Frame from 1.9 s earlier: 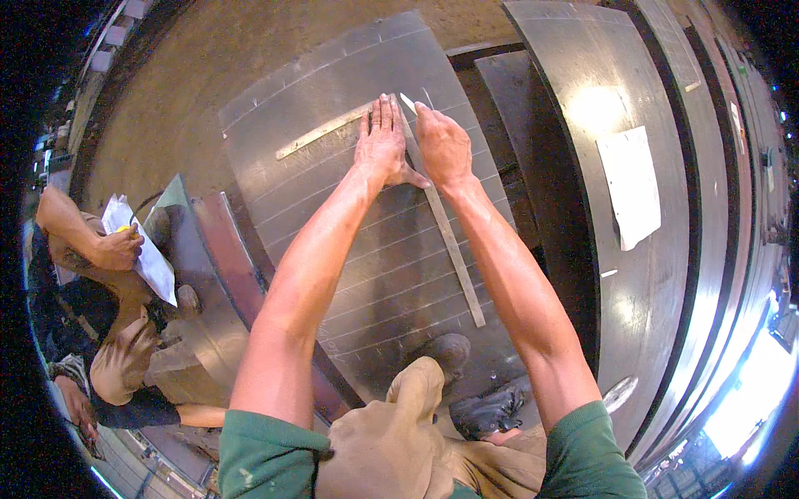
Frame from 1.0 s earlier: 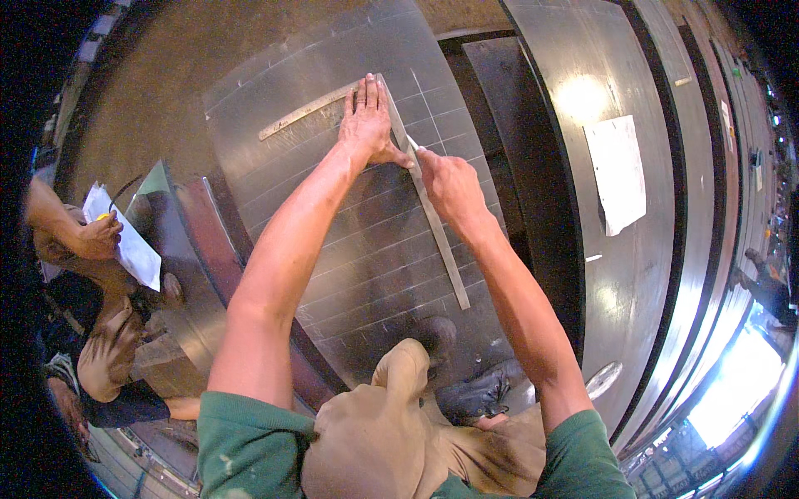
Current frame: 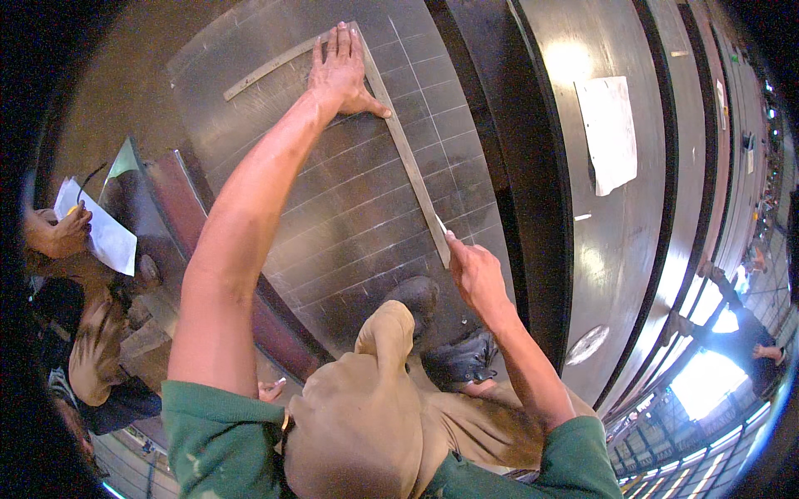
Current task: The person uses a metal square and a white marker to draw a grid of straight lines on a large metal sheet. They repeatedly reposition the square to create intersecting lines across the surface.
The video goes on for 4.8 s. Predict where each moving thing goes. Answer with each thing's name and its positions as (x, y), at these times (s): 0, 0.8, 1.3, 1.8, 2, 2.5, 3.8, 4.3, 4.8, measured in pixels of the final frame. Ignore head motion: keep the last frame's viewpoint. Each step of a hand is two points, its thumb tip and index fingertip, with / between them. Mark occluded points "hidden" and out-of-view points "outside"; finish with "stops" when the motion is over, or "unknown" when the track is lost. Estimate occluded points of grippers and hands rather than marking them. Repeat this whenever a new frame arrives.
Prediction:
L-shaped metal square: hidden hidden (401, 126) (412, 170) hidden hidden outside stops
white chalk marker: (443, 228) (453, 259) (456, 269) (471, 275) (470, 259) (444, 276) (513, 201) (429, 129) (473, 230)
right hand: (458, 262)/(450, 233) (463, 287)/(461, 266) (468, 298)/(465, 279) (485, 291)/(491, 283) (464, 274)/(475, 266) (447, 276)/(454, 273) (520, 184)/(464, 205) (440, 136)/(409, 139) (496, 231)/(445, 214)

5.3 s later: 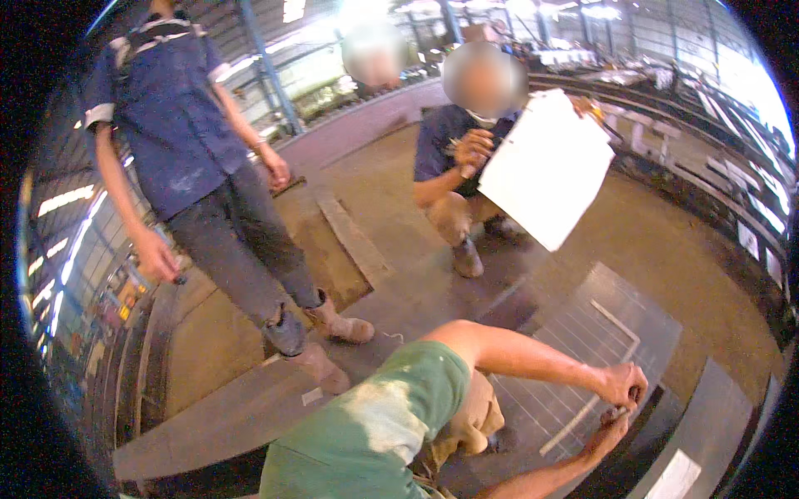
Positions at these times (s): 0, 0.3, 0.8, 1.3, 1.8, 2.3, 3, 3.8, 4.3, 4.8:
white chalk marker: (619, 413) (611, 402) (614, 415) (620, 412) (638, 416) (657, 419) hidden outside outside outside
left hand: (629, 408)/(633, 402) (618, 394)/(621, 392) (625, 405)/(629, 401) (627, 408)/(636, 405) (632, 406)/(643, 404) (655, 386)/(665, 382) (523, 484)/(528, 486) (543, 477)/(546, 477) (539, 474)/(542, 473) (537, 473)/(543, 472)
right hand: (629, 409)/(618, 404) (618, 401)/(606, 399) (625, 412)/(614, 406) (628, 409)/(614, 409) (632, 410)/(622, 411) (657, 425)/(650, 417) unknown

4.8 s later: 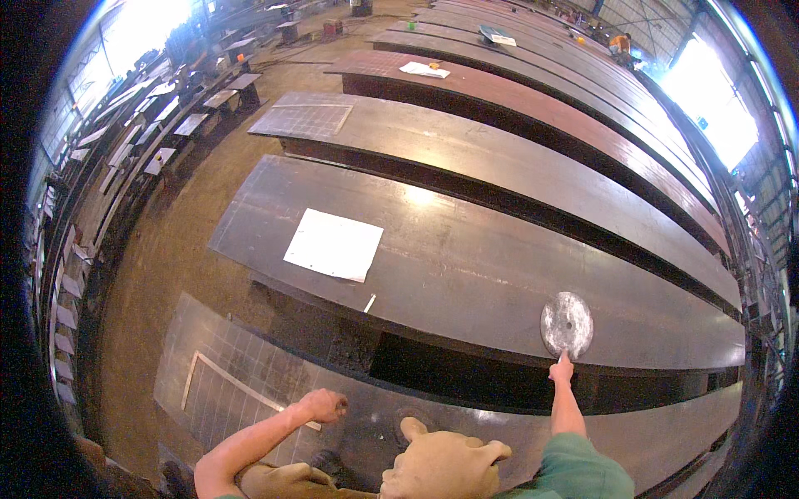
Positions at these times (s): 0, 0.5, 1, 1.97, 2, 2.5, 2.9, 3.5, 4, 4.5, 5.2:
white chalk marker: (563, 353) (548, 353) (571, 341) (550, 347) (549, 348) (576, 353) (576, 350) (519, 286) (472, 320) (421, 351) (315, 420)
left hand: (346, 414)/(345, 404) (334, 416)/(333, 407) (356, 405)/(356, 398) (341, 407)/(341, 399) (339, 407)/(339, 400) (348, 405)/(349, 396) (345, 404)/(344, 396) (337, 421)/(336, 412) (324, 418)/(323, 411) (196, 370)/(197, 367) (226, 386)/(225, 381)
right hand: (556, 366)/(563, 346) (544, 369)/(547, 350) (567, 358)/(571, 337) (547, 362)/(553, 341) (543, 362)/(548, 340) (565, 362)/(577, 346) (571, 353)/(586, 341) (509, 289)/(512, 276) (465, 337)/(463, 324) (417, 361)/(416, 355) (313, 426)/(317, 420)

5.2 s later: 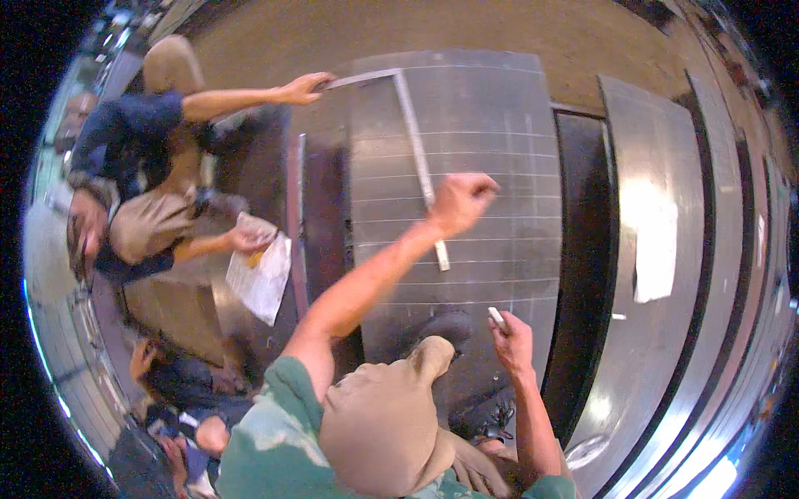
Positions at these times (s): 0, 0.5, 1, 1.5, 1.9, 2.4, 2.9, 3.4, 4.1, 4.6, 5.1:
L-shaped metal square: (415, 135) (415, 135) (415, 135) (415, 135) (415, 135) (415, 135) (415, 135) (415, 135) (415, 135) (415, 135) (345, 187)
white chalk marker: (497, 318) (583, 334) (599, 361) (580, 374) (591, 356) hidden hidden hidden (588, 354) stops
left hand: (491, 193)/(494, 187) (525, 301)/(531, 296) (524, 335)/(530, 334) (534, 352)/(540, 350) (546, 330)/(551, 327) (547, 328)/(553, 325) (549, 325)/(557, 321) (541, 324)/(549, 322) (533, 334)/(537, 328) (469, 338)/(468, 333) (370, 225)/(342, 192)
right hand: (489, 321)/(495, 317) (586, 340)/(590, 333) (598, 367)/(603, 365) (575, 381)/(583, 378) (582, 362)/(589, 354) (594, 360)/(606, 356) (595, 363)/(604, 358) (591, 363)/(599, 360) (582, 362)/(585, 359) (586, 361)/(591, 360) (580, 365)/(587, 363)

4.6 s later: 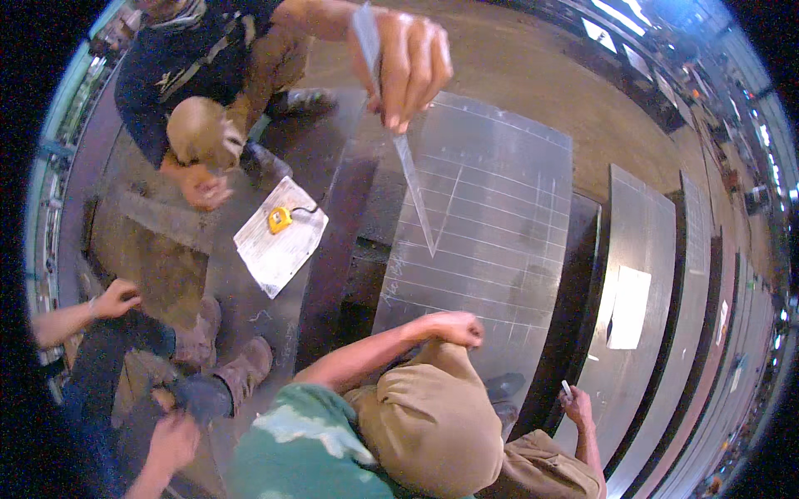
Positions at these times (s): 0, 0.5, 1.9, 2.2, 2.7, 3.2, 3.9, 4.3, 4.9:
L-shaped metal square: (417, 200) (408, 185) (548, 202) (528, 221) (513, 230) (503, 228) (492, 223) stops
white chalk marker: (567, 390) (564, 390) (562, 357) (518, 351) (496, 344) (482, 342) (478, 343) stops
left hand: (477, 346)/(474, 344) (433, 220)/(416, 186) (554, 244)/(567, 238) (527, 245)/(542, 244) (503, 168)/(513, 159) (501, 170)/(512, 162) (495, 166)/(509, 158) (506, 168)/(517, 164) (504, 166)/(516, 164)
right hand: (562, 394)/(565, 394) (558, 394)/(564, 394) (548, 354)/(544, 353) (510, 347)/(509, 348) (491, 346)/(503, 336) (480, 346)/(496, 329) (476, 348)/(490, 339) stops

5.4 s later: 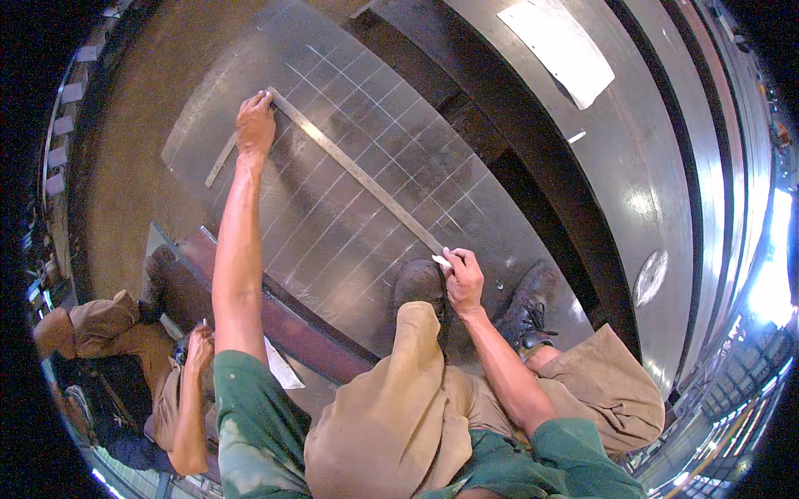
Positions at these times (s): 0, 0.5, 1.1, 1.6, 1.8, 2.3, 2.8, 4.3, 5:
white chalk marker: (442, 261) (440, 262) (446, 260) (446, 260) (446, 261) (446, 261) (447, 261) (292, 86) (297, 71)
left hand: (266, 105)/(268, 92) (268, 104)/(267, 91) (270, 101)/(270, 94) (284, 104)/(273, 99) (304, 118)/(272, 100) (318, 143)/(269, 92) (320, 146)/(269, 94) (334, 147)/(285, 93) (329, 149)/(276, 93)
right hand: (447, 265)/(447, 250) (446, 265)/(445, 251) (445, 259)/(448, 253) (445, 260)/(448, 253) (445, 259)/(448, 253) (444, 260)/(447, 253) (444, 261)/(447, 255) (309, 99)/(300, 82) (316, 82)/(310, 68)

